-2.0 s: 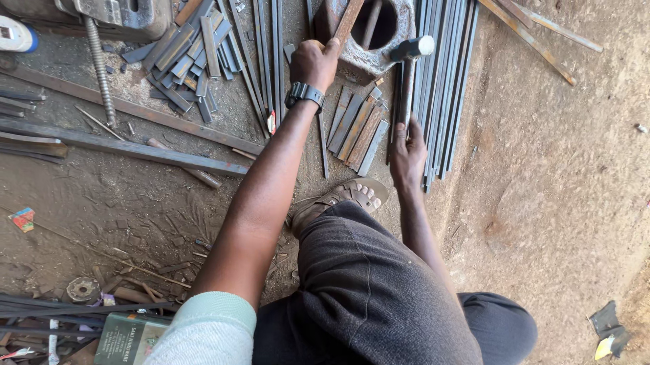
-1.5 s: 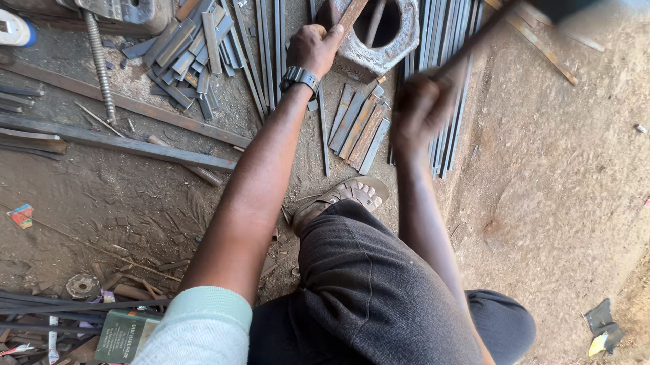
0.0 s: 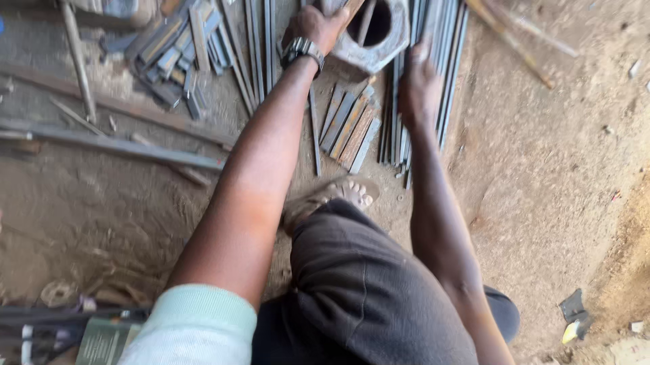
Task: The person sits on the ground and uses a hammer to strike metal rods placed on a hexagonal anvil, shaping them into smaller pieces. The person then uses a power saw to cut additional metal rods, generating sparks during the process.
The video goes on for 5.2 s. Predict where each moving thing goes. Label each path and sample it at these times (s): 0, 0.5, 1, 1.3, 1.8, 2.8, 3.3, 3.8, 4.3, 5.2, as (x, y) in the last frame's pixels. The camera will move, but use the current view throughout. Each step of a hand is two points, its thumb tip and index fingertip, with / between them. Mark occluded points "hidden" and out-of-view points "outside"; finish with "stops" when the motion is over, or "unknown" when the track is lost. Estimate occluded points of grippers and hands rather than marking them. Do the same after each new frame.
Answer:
hammer with blue head and metal handle: (431, 20) (421, 33) (415, 65) (409, 70) (409, 69) (430, 62) (417, 49) (403, 77) (404, 83) (389, 47)
rusty flat metal strip: (351, 9) (359, 4) outside outside outside (376, 8) (372, 11) outside outside (364, 17)
left hand: (348, 9)/(326, 20) (348, 15)/(329, 29) (341, 15)/(333, 14) (357, 6)/(359, 23) outside (365, 25)/(358, 34) (361, 33)/(354, 43) outside/(387, 6) outside/(385, 7) (354, 31)/(336, 60)
right hand: (418, 49)/(405, 70) (404, 61)/(395, 79) (398, 116)/(396, 132) (393, 118)/(393, 135) (393, 119)/(392, 133) (416, 122)/(405, 136) (404, 103)/(396, 115) (396, 126)/(396, 143) (393, 129)/(392, 146) (381, 95)/(381, 109)

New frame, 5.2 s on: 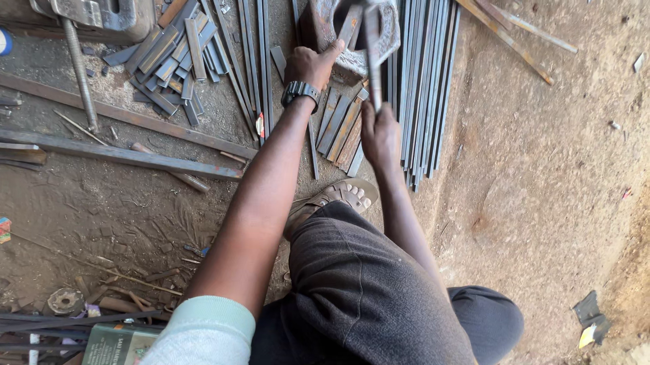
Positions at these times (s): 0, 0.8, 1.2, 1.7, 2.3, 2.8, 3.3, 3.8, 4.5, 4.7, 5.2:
hammer with blue head and metal handle: (373, 56) (392, 84) (391, 86) (391, 89) (399, 65) (399, 37) (395, 80) (394, 83) (392, 83) (394, 85) (395, 79)
rusty flat metal strip: (348, 28) (364, 10) (365, 7) (355, 22) (343, 15) (344, 19) (360, 11) (355, 3) (354, 128) stops
grey flat metal strip: (279, 63) (279, 63) (279, 63) (279, 63) (279, 63) (279, 63) (279, 63) (279, 63) (279, 63) (288, 75) (329, 42)
left hand: (339, 42)/(324, 70) (357, 16)/(365, 28) (355, 4)/(366, 15) (344, 40)/(353, 49) (332, 38)/(317, 65) (332, 40)/(316, 62) (351, 10)/(361, 25) outside/(357, 13) (316, 109)/(306, 121) (299, 100)/(291, 107) (311, 70)/(317, 65)
right hand: (367, 101)/(369, 115) (378, 130)/(377, 140) (376, 130)/(376, 143) (376, 132)/(376, 145) (388, 122)/(382, 137) (384, 79)/(378, 93) (381, 129)/(381, 143) stops

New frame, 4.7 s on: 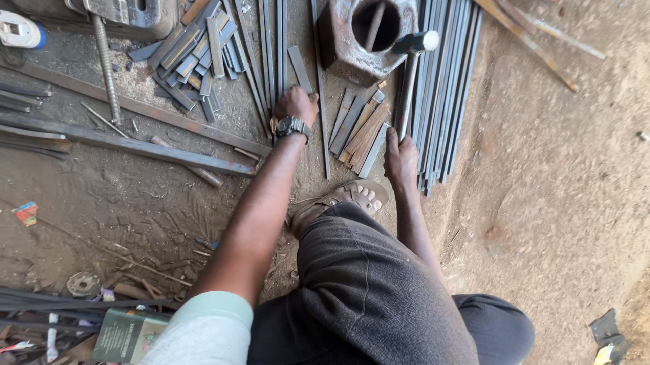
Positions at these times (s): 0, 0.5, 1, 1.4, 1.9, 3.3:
grey flat metal strip: (301, 73) (338, 41) (395, 16) (396, 15) (392, 7) (367, 24)
left hand: (313, 98)/(305, 105) (325, 68)/(332, 64) (385, 8)/(403, 13) (379, 5)/(395, 10) outside/(389, 4) (348, 45)/(335, 44)

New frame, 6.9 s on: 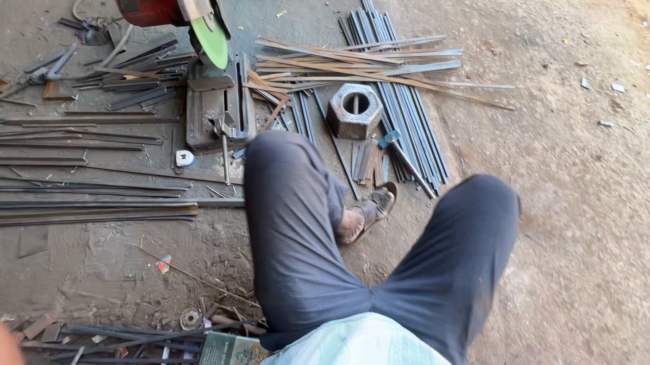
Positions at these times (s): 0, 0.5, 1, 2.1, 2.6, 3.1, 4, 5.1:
hammer with blue head and metal handle: (406, 162) (406, 162) (406, 162) (372, 163) hidden hidden (376, 169) hidden
orange-brown flat metal strip: (275, 114) (275, 114) (275, 114) (275, 114) (235, 130) (245, 111) (255, 100) (299, 50)
right hand: (577, 158)/(584, 147) (593, 148)/(597, 140) (554, 113)/(561, 109) (378, 175)/(392, 164) (248, 121)/(242, 125) (262, 117)/(256, 116) (262, 89)/(252, 92) (286, 60)/(291, 53)

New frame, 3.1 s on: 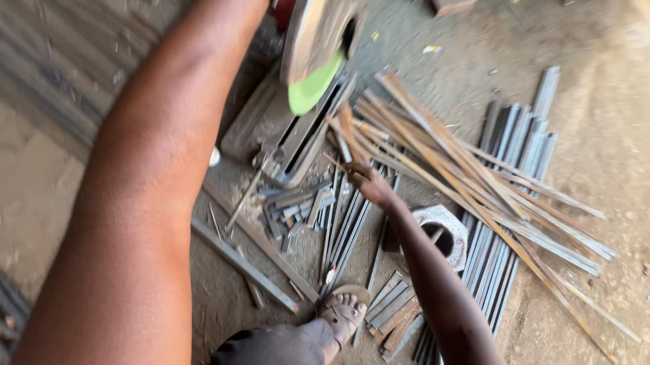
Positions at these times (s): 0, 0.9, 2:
orange-brown flat metal strip: (338, 164) (361, 197) (481, 218)
left hand: (277, 11)/(272, 7) outside (280, 18)/(278, 15)
right hand: (349, 176)/(344, 168) (378, 176)/(365, 171) (441, 190)/(453, 183)

